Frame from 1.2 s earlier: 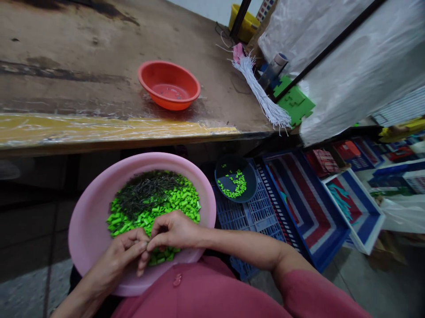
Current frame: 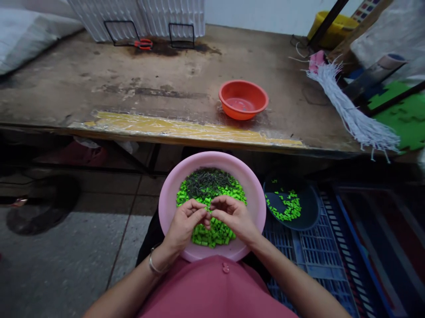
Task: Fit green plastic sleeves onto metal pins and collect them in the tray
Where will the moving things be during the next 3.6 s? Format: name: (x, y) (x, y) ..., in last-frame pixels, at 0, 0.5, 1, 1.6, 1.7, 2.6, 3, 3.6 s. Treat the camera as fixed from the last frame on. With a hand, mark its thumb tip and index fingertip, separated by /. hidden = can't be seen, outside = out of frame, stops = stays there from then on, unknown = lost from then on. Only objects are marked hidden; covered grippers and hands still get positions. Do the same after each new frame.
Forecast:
left hand: (208, 209)/(205, 210) (207, 212)/(204, 213) (208, 218)/(210, 220) (202, 212)/(203, 217) (205, 213)/(207, 218) (203, 211)/(205, 214) (203, 208)/(203, 204) (202, 205)/(200, 209)
right hand: (211, 212)/(212, 206) (212, 212)/(208, 216) (211, 213)/(211, 217) unknown

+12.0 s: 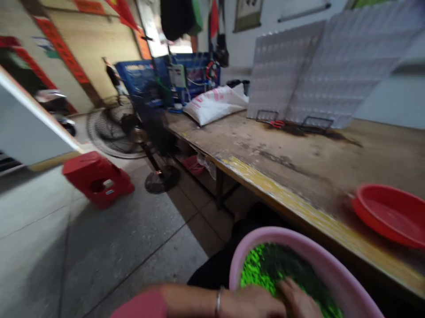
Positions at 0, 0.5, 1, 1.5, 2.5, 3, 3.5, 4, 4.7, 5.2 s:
green plastic sleeve: hidden (287, 291) (294, 300) (288, 291) (284, 286) (285, 288) (286, 289) (283, 283) (278, 281) (278, 282)
thin metal pin: hidden (306, 296) (301, 304) (293, 294) (291, 287) (302, 284) (298, 291) (295, 291) (287, 290) (285, 290)

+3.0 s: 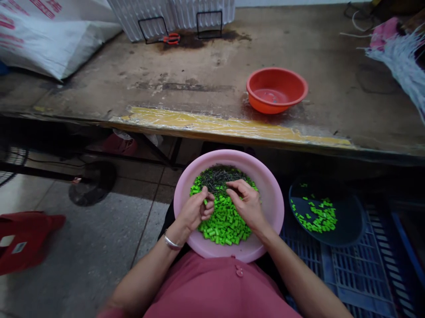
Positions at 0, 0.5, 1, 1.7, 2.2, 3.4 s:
thin metal pin: (226, 186) (224, 193) (222, 195) (215, 199) (215, 200) hidden
left hand: (209, 187)/(213, 200) (216, 196)/(216, 196) (214, 194)/(215, 194) (212, 191)/(213, 192) (211, 191)/(214, 195) (216, 194)/(212, 200)
right hand: (229, 189)/(224, 188) (227, 193)/(224, 193) (225, 194)/(222, 196) (220, 201)/(215, 201) (219, 202)/(214, 202) (218, 202)/(213, 206)

